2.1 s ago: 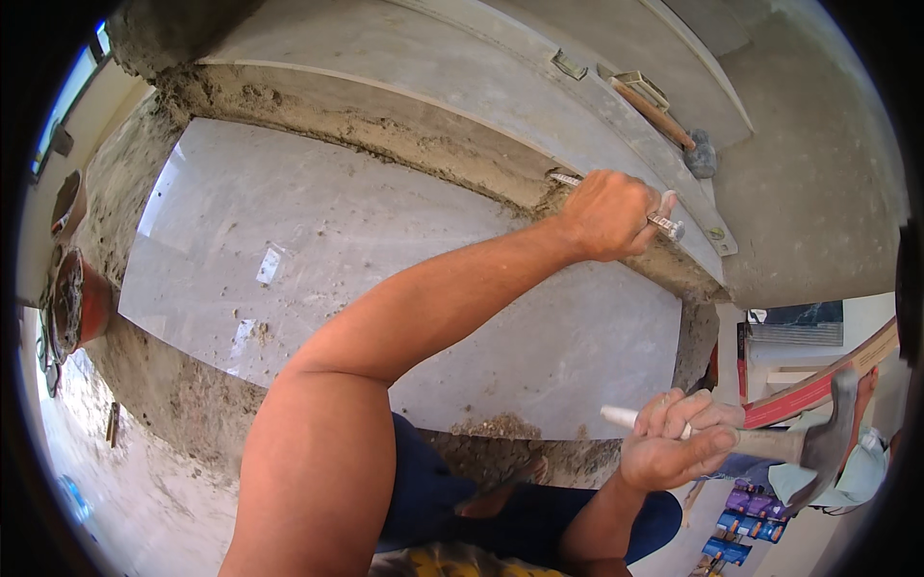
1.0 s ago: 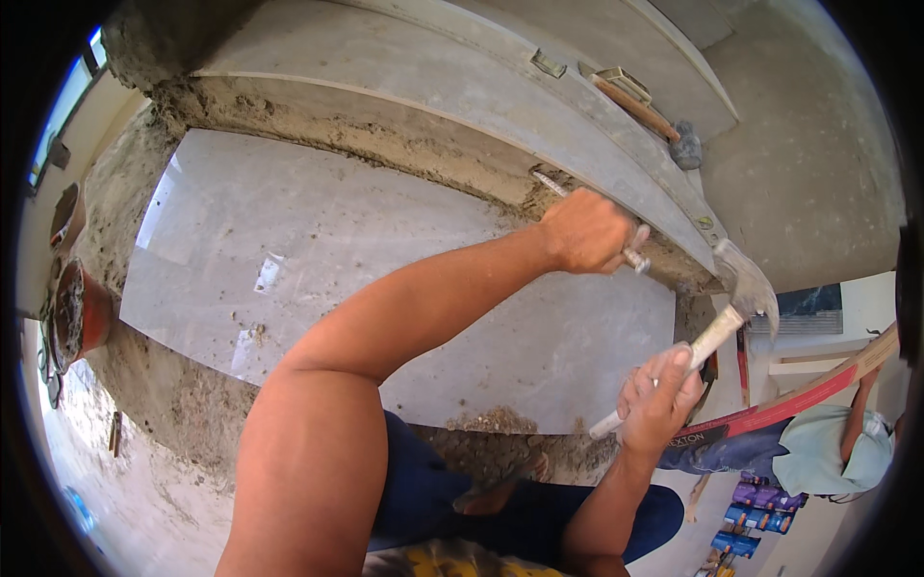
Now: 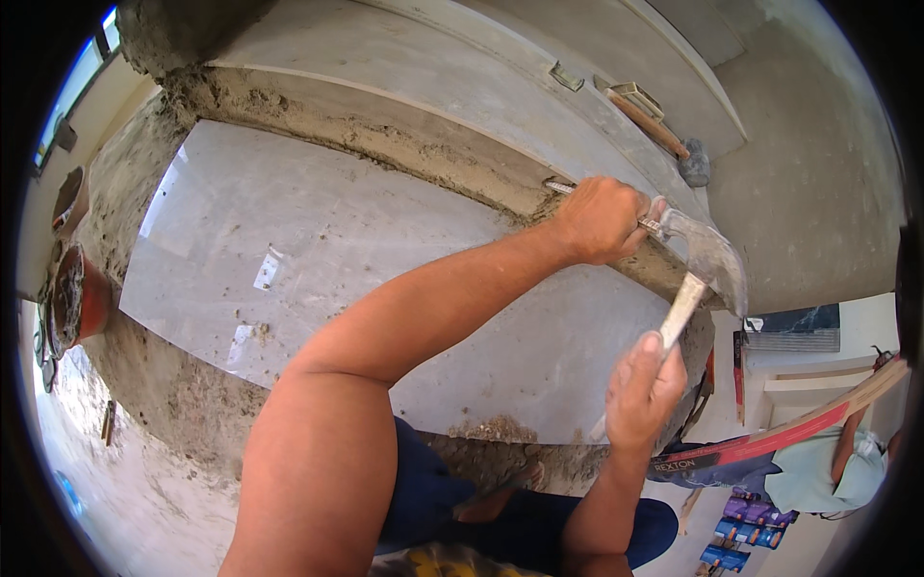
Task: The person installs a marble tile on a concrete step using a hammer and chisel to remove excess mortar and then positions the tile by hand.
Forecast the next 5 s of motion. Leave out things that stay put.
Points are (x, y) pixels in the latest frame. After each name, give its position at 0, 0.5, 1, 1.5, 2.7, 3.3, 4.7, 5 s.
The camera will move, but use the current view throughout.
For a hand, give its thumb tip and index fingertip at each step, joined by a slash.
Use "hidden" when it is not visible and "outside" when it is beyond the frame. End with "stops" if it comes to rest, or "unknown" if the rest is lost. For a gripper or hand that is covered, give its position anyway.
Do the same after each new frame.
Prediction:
steel chisel: (605, 206) (606, 207) (603, 222) (605, 231) (604, 211) stops
claw hammer with white handle: (681, 310) (725, 352) (708, 358) (709, 383) (686, 327) (749, 424) (675, 309) (752, 423)
left hand: (661, 209)/(624, 226) (658, 204)/(623, 224) (657, 233)/(626, 243) (657, 243)/(618, 253) (655, 208)/(623, 226) (656, 211)/(625, 226) (649, 208)/(624, 219) (649, 208)/(621, 219)
right hand: (662, 342)/(641, 363) (701, 362)/(672, 380) (676, 366)/(651, 389) (687, 392)/(656, 405) (673, 345)/(652, 365) (730, 392)/(692, 393) (673, 339)/(654, 354) (731, 389)/(698, 388)

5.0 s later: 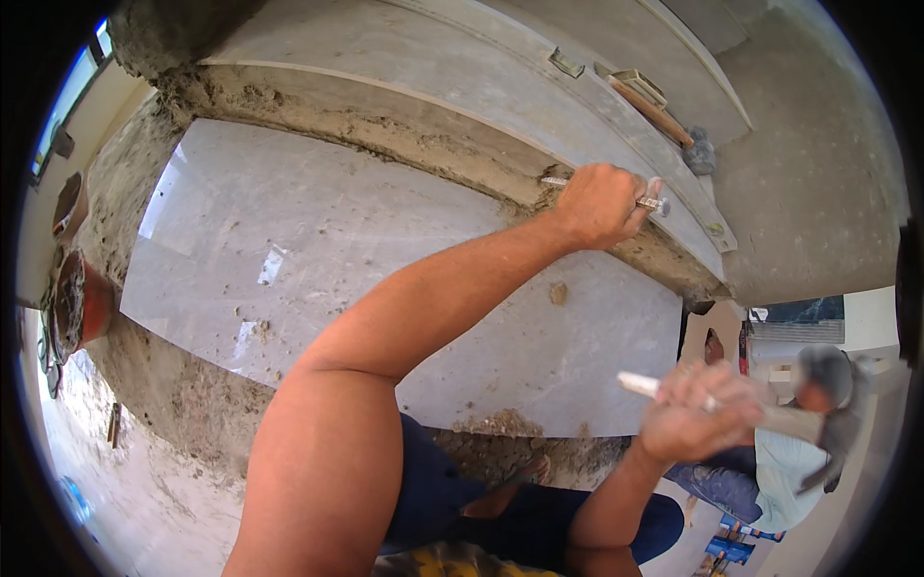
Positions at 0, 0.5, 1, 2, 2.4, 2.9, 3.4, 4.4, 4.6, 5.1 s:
steel chisel: (605, 193) (596, 209) (585, 223) (590, 205) (591, 205) (599, 206) (590, 202) (580, 232) (587, 256) (607, 228)
claw hammer with white handle: (758, 414) (746, 379) (714, 379) (737, 411) (734, 411) (711, 374) (663, 299) (689, 335) (695, 349) (683, 394)
left hand: (647, 193)/(620, 205) (646, 225)/(611, 235) (637, 240)/(598, 249) (636, 221)/(612, 227) (640, 214)/(611, 225) (646, 213)/(613, 224) (644, 209)/(611, 220) (630, 251)/(595, 259) (632, 280)/(595, 281) (653, 251)/(617, 254)
right hand: (736, 379)/(703, 377) (737, 382)/(691, 385) (701, 386)/(663, 389) (710, 377)/(672, 384) (708, 378)/(674, 384) (681, 347)/(650, 363) (656, 321)/(633, 347) (668, 340)/(641, 369) (678, 357)/(645, 379) (653, 381)/(622, 394)

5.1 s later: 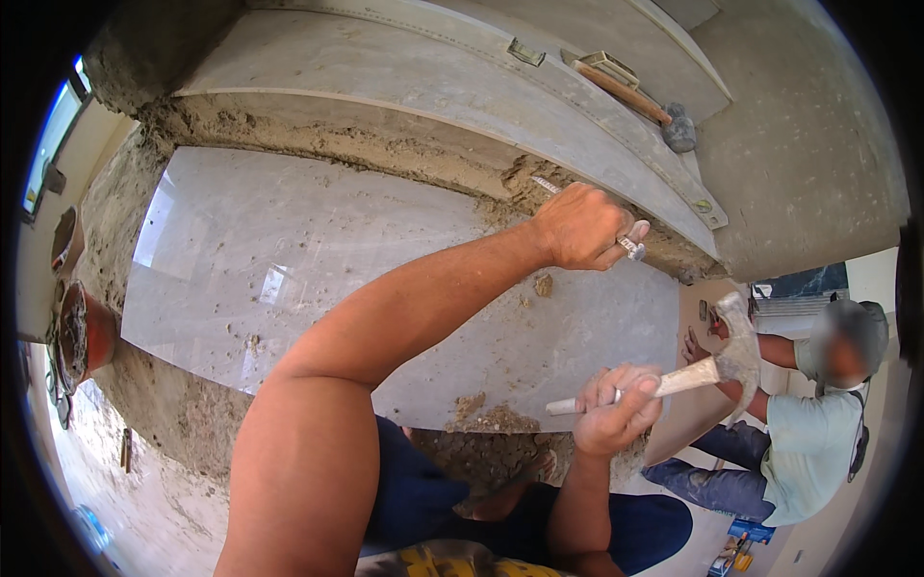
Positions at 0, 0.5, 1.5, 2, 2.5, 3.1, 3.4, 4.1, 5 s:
steel chisel: (588, 215) (584, 213) (586, 197) (580, 200) (576, 195) (569, 238) (581, 215) (582, 202) (579, 202)
claw hammer with white handle: (679, 381) (636, 332) (688, 368) (655, 300) (708, 333) (678, 332) (694, 354) (699, 361) (653, 302)
left hand: (638, 233)/(601, 240) (636, 235)/(604, 240) (635, 206)/(607, 216) (628, 209)/(606, 217) (628, 201)/(597, 213) (622, 254)/(588, 260) (630, 229)/(594, 237) (627, 212)/(601, 221) (618, 220)/(613, 213)
right hand: (645, 370)/(615, 385) (623, 348)/(599, 373) (651, 336)/(620, 358) (651, 324)/(622, 353) (688, 341)/(652, 361) (665, 345)/(633, 371) (681, 363)/(647, 378) (675, 348)/(643, 359) (650, 323)/(631, 347)

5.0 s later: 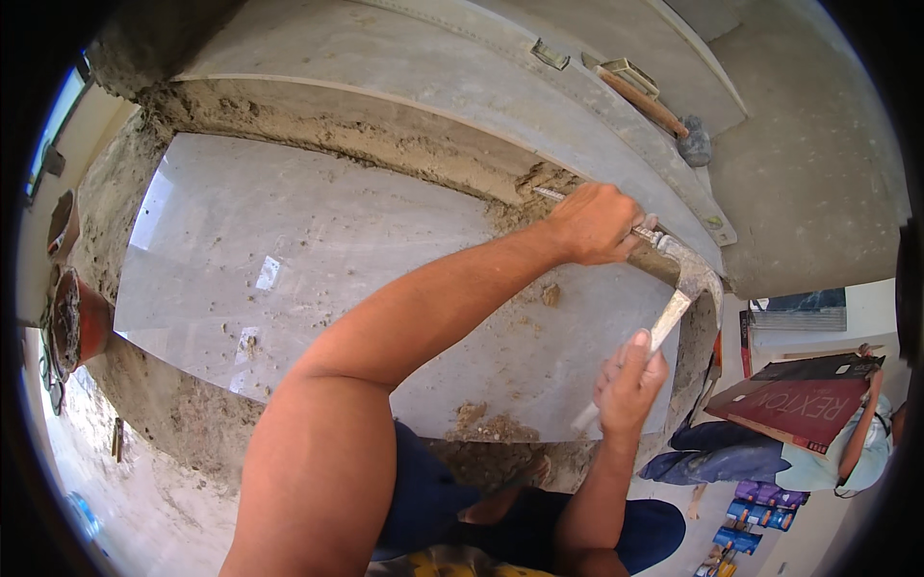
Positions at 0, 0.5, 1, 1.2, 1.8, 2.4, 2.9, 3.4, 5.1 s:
steel chisel: (595, 213) (587, 220) (578, 230) (576, 228) (577, 227) (578, 225) (577, 221) (580, 222) (590, 256)
claw hammer with white handle: (664, 323) (681, 334) (679, 363) (632, 339) (697, 392) (648, 332) (703, 371) (644, 318) (687, 368)
left hand: (633, 236)/(628, 227) (638, 234)/(612, 242) (630, 250)/(597, 256) (625, 248)/(600, 250) (622, 250)/(601, 249) (616, 248)/(603, 243) (615, 242)/(600, 241) (611, 246)/(603, 239) (635, 289)/(600, 286)
right hand: (660, 344)/(638, 365) (660, 344)/(637, 368) (663, 372)/(627, 384) (626, 359)/(598, 379) (669, 377)/(635, 391) (636, 346)/(615, 372) (665, 355)/(637, 377) (639, 333)/(616, 361) (681, 373)/(642, 387)

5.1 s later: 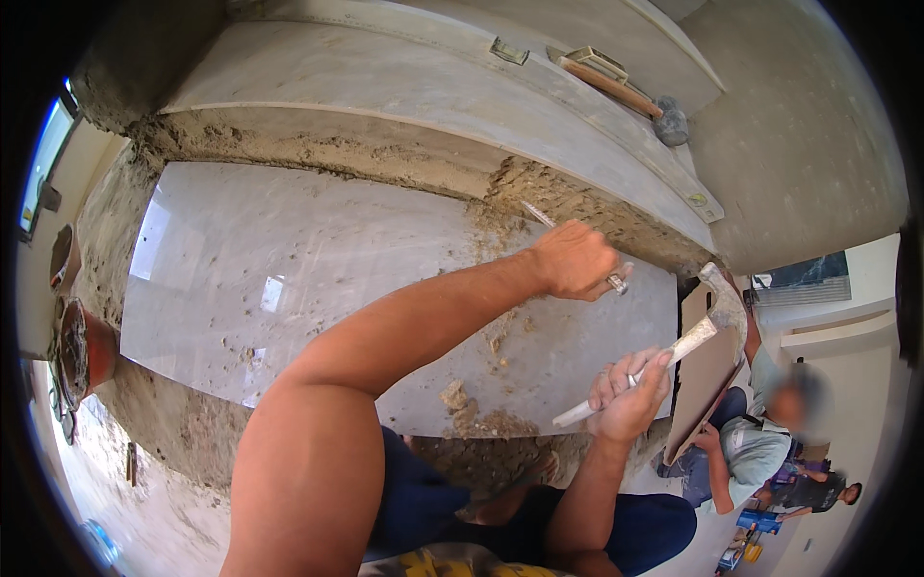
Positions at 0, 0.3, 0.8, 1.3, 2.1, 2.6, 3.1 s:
steel chisel: (573, 245) (566, 213) (573, 215) (573, 207) (577, 197) (567, 192) (566, 189)
claw hammer with white handle: (680, 348) (688, 348) (706, 407) (677, 429) (670, 384) (645, 333) (694, 378)
left hand: (621, 274)/(586, 274) (624, 239)/(592, 243) (633, 238)/(590, 241) (636, 221)/(593, 231) (631, 211)/(600, 220) (631, 203)/(596, 217) (627, 203)/(599, 209)
right hand: (674, 353)/(636, 371) (685, 362)/(647, 366) (696, 404)/(658, 397) (638, 399)/(614, 398) (628, 362)/(604, 378) (627, 347)/(602, 376) (668, 373)/(628, 388)

